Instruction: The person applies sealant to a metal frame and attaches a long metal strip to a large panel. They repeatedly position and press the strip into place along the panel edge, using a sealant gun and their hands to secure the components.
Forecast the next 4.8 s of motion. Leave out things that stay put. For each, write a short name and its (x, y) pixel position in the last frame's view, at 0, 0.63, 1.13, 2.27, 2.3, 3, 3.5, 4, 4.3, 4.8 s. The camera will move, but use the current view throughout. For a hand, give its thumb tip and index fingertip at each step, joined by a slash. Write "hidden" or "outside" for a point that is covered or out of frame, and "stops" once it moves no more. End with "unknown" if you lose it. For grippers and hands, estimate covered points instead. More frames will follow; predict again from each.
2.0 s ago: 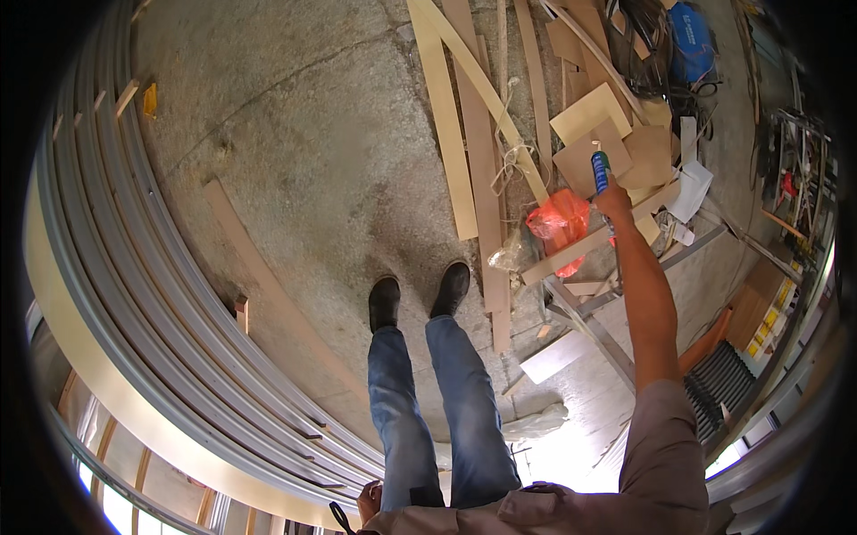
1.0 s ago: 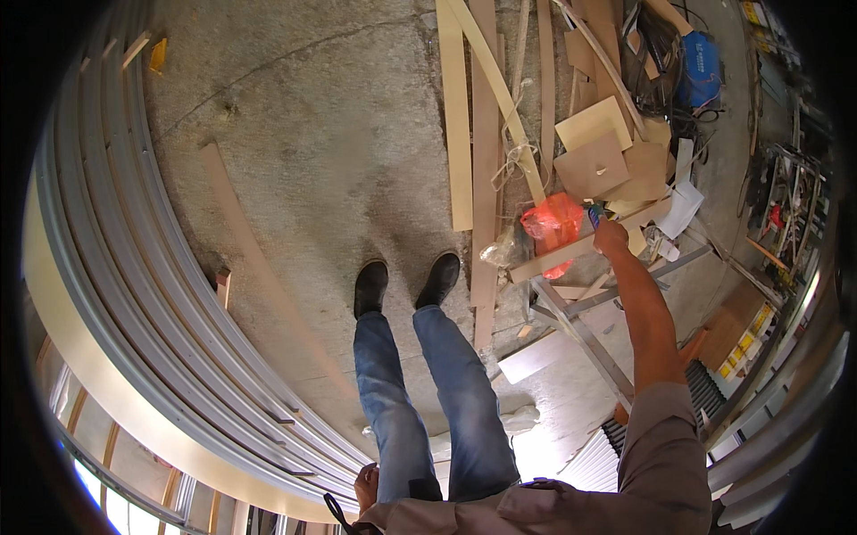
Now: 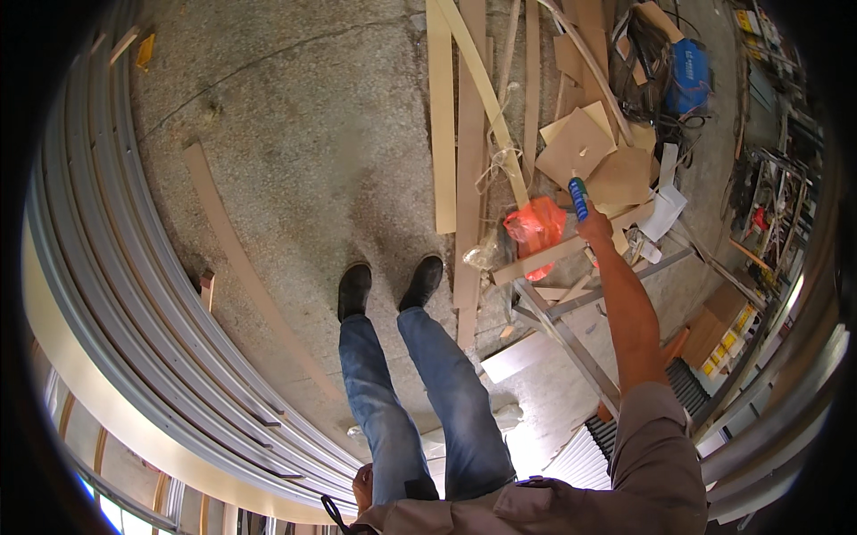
green caulking gun with blue sealant cartridge: (581, 206) (563, 189) (558, 219) (399, 348) (382, 390) hidden outside outside outside outside
long thin metal strip: hidden hidden hidden (809, 349) (809, 349) (809, 349) (809, 349) (813, 377) (785, 449) (748, 484)
left hand: (371, 473)/(371, 467) (359, 471)/(360, 466) (353, 468)/(353, 463) (295, 454)/(306, 433) (286, 461)/(302, 436) unknown
right hand: (579, 227)/(589, 200) (559, 197)/(556, 202) (549, 230)/(558, 218) (399, 401)/(414, 339) (383, 444)/(396, 373) unknown

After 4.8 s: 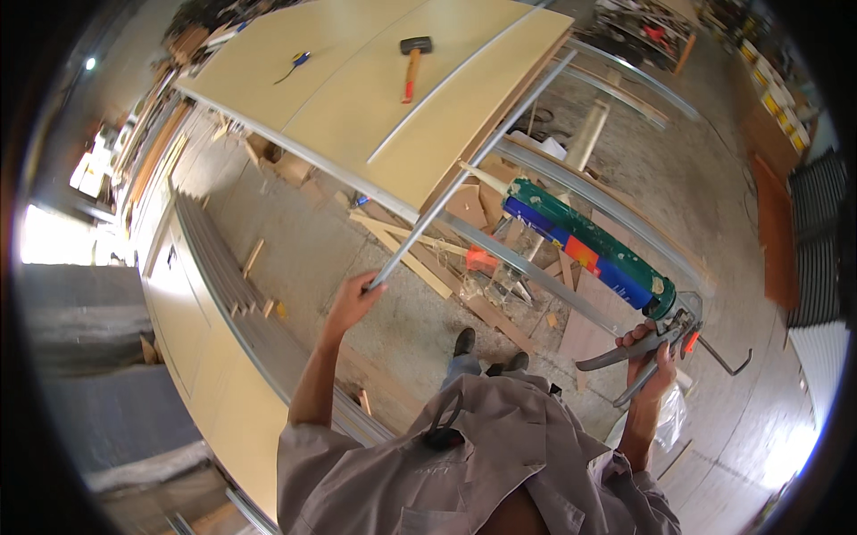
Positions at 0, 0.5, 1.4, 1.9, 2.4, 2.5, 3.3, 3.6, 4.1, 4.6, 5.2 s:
green caulking gun with blue sealant cartridge: (609, 265) (614, 283) (501, 280) (460, 291) (420, 287) (419, 287) (393, 293) (407, 292) (451, 296) (536, 291) (655, 280)
long thin metal strip: (469, 167) (517, 280) (458, 278) (369, 275) (510, 279) (508, 278) (453, 277) (454, 275) (468, 273) (494, 269) (516, 265)
left hand: (384, 286)/(384, 279) (381, 298)/(381, 292) (331, 282)/(328, 275) (311, 281)/(306, 269) (312, 280)/(308, 270) (312, 281)/(309, 270) (314, 280)/(318, 270) (318, 278)/(320, 269) (320, 275)/(321, 265) (316, 269)/(317, 258) (304, 260)/(303, 242)
right hand: (670, 346)/(651, 322) (646, 363)/(637, 342) (580, 350)/(558, 328) (545, 342)/(524, 329) (504, 326)/(487, 314) (501, 326)/(485, 315) (457, 359)/(454, 327) (469, 350)/(470, 336) (515, 359)/(515, 351) (606, 354)/(604, 339) (715, 329)/(712, 326)

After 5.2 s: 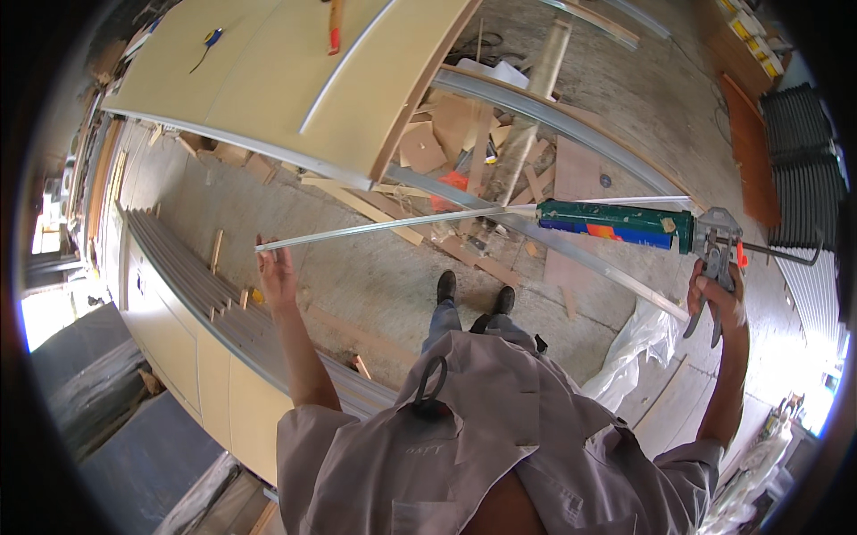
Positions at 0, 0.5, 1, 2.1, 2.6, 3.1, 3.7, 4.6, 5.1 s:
green caulking gun with blue sealant cartridge: (636, 226) (701, 210) (739, 209) (756, 215) (753, 229) (759, 197) (776, 220) (734, 167) (695, 145)
long thin metal strip: (482, 213) (519, 199) (525, 193) (528, 191) (492, 204) (475, 212) (419, 56) (416, 15) (412, 34)
left hand: (264, 257)/(258, 237) (253, 246)/(247, 229) (242, 235)/(238, 219) (232, 231)/(230, 214) (250, 255)/(250, 240) (264, 264)/(264, 253) (267, 236)/(264, 232) (288, 123)/(291, 122) (293, 165)/(290, 165)
right hand: (702, 281)/(698, 275) (752, 258)/(748, 255) (776, 248)/(773, 248) (792, 255)/(785, 252) (776, 315)/(768, 291) (765, 296)/(763, 272) (767, 329)/(766, 298) (744, 304)/(736, 264) (708, 261)/(697, 230)

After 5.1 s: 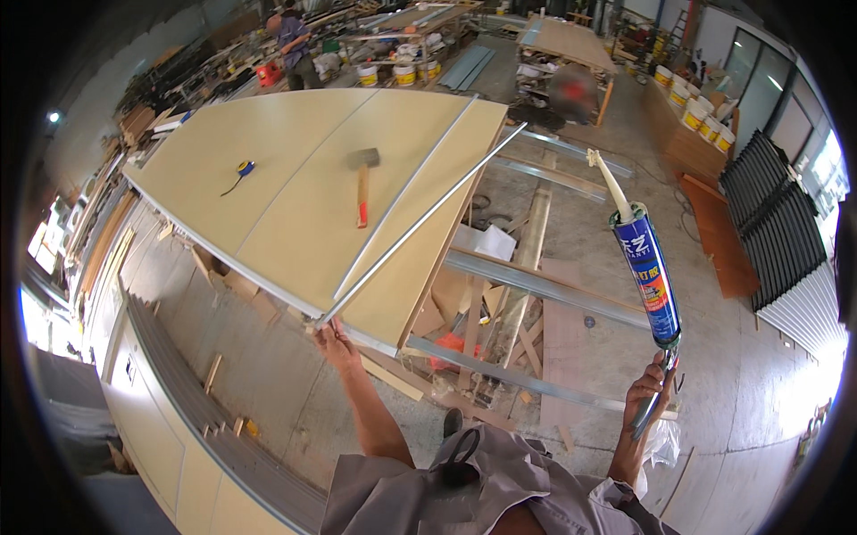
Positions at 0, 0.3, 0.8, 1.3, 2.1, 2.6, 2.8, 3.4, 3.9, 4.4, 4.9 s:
green caulking gun with blue sealant cartridge: (652, 288) (628, 285) (608, 278) (601, 301) (577, 320) (484, 388) (424, 426) (395, 381) (419, 318) (436, 323) (436, 330)
long thin metal strip: (406, 187) (406, 187) (406, 187) (408, 181) (330, 172) (193, 481) (209, 483) (285, 471) (321, 464) (351, 475) (327, 464)
left hand: (324, 325)/(320, 324) (345, 345)/(338, 343) (315, 360)/(311, 354) (359, 274)/(347, 272) (303, 339)/(303, 344) (312, 532)/(325, 534) outside outside outside (403, 534)/outside (390, 532)/outside
right hand: (675, 369)/(660, 352) (662, 356)/(644, 342) (641, 350)/(624, 338) (636, 373)/(617, 362) (626, 378)/(607, 370) (577, 408)/(549, 407) (510, 436)/(487, 436) (430, 396)/(420, 396) (430, 322)/(429, 321) (442, 332)/(448, 331) (452, 338)/(447, 339)

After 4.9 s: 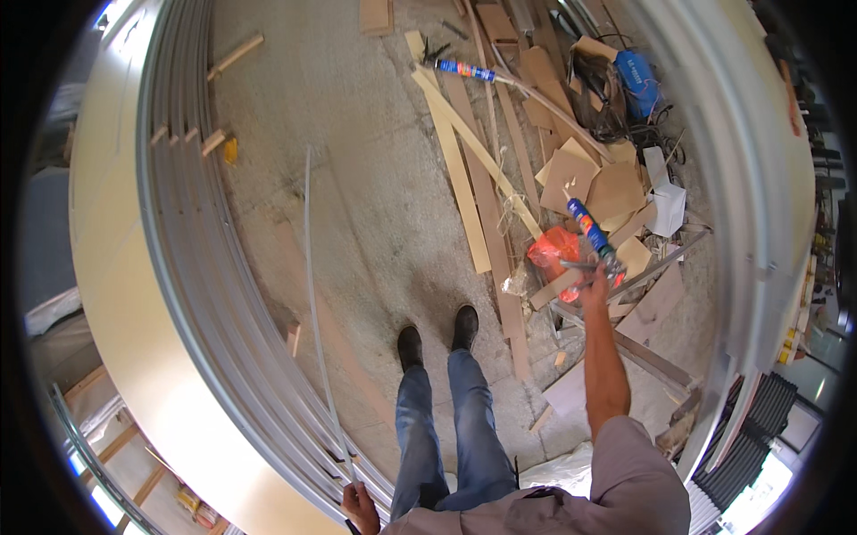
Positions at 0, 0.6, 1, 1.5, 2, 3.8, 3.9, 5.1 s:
green caulking gun with blue sealant cartridge: (593, 235) (554, 289) (605, 353) (602, 331) (607, 348) (645, 378) stops
long thin metal strip: (787, 210) (787, 210) (787, 210) (787, 210) (787, 210) (774, 258) (771, 258) (777, 250)
long thin metal strip: (315, 321) (278, 298) (305, 295) (179, 198) hidden outside stops
left hand: (359, 486)/(359, 486) (320, 483)/(330, 489) (313, 475)/(323, 479) (268, 488)/(279, 487) (306, 489)/(300, 491) (726, 424)/(716, 422) (723, 429)/(712, 426) (725, 404)/(721, 399)
right hand: (601, 263)/(594, 257) (551, 344)/(545, 327) (596, 398)/(590, 382) (597, 326)/(589, 330) (581, 346)/(588, 355) (779, 288)/(766, 274) (777, 281)/(764, 269) (791, 257)/(781, 259)

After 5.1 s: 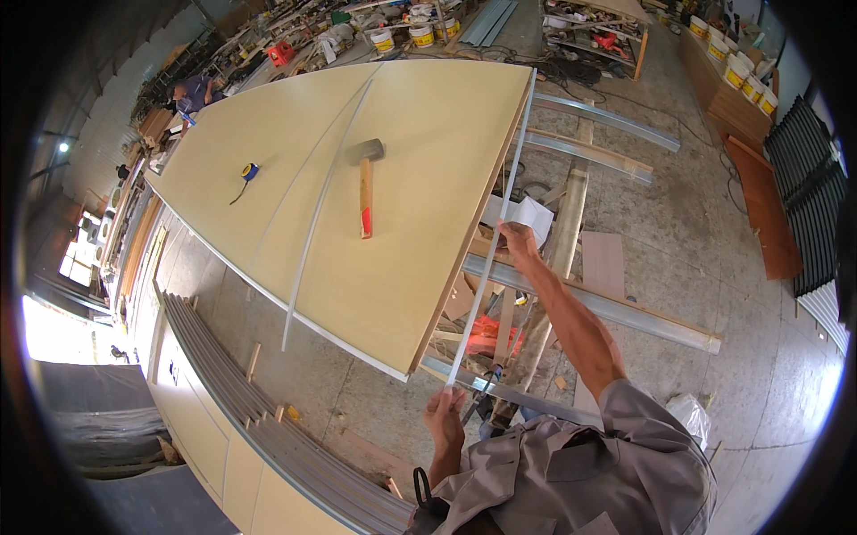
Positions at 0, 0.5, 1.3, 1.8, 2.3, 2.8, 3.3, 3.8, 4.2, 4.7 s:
long thin metal strip: (499, 225) (498, 227) (490, 227) (489, 234) (502, 216) (502, 217) (499, 215) (502, 219) (474, 209) (439, 199)
left hand: (444, 391)/(449, 389) (443, 393)/(448, 391) (434, 389)/(438, 387) (423, 379)/(429, 375) (417, 364)/(423, 364) (416, 365)/(422, 367) (417, 371)/(415, 376) (418, 371)/(408, 378) (407, 369)/(398, 376) (391, 360)/(380, 359)
right hand: (500, 220)/(497, 233) (496, 224)/(495, 236) (487, 223)/(486, 234) (476, 219)/(478, 231) (480, 209)/(479, 215) (477, 211)/(477, 216) (475, 210)/(476, 216) (479, 214)/(479, 221) (530, 268)/(528, 282) (727, 437)/(718, 435)

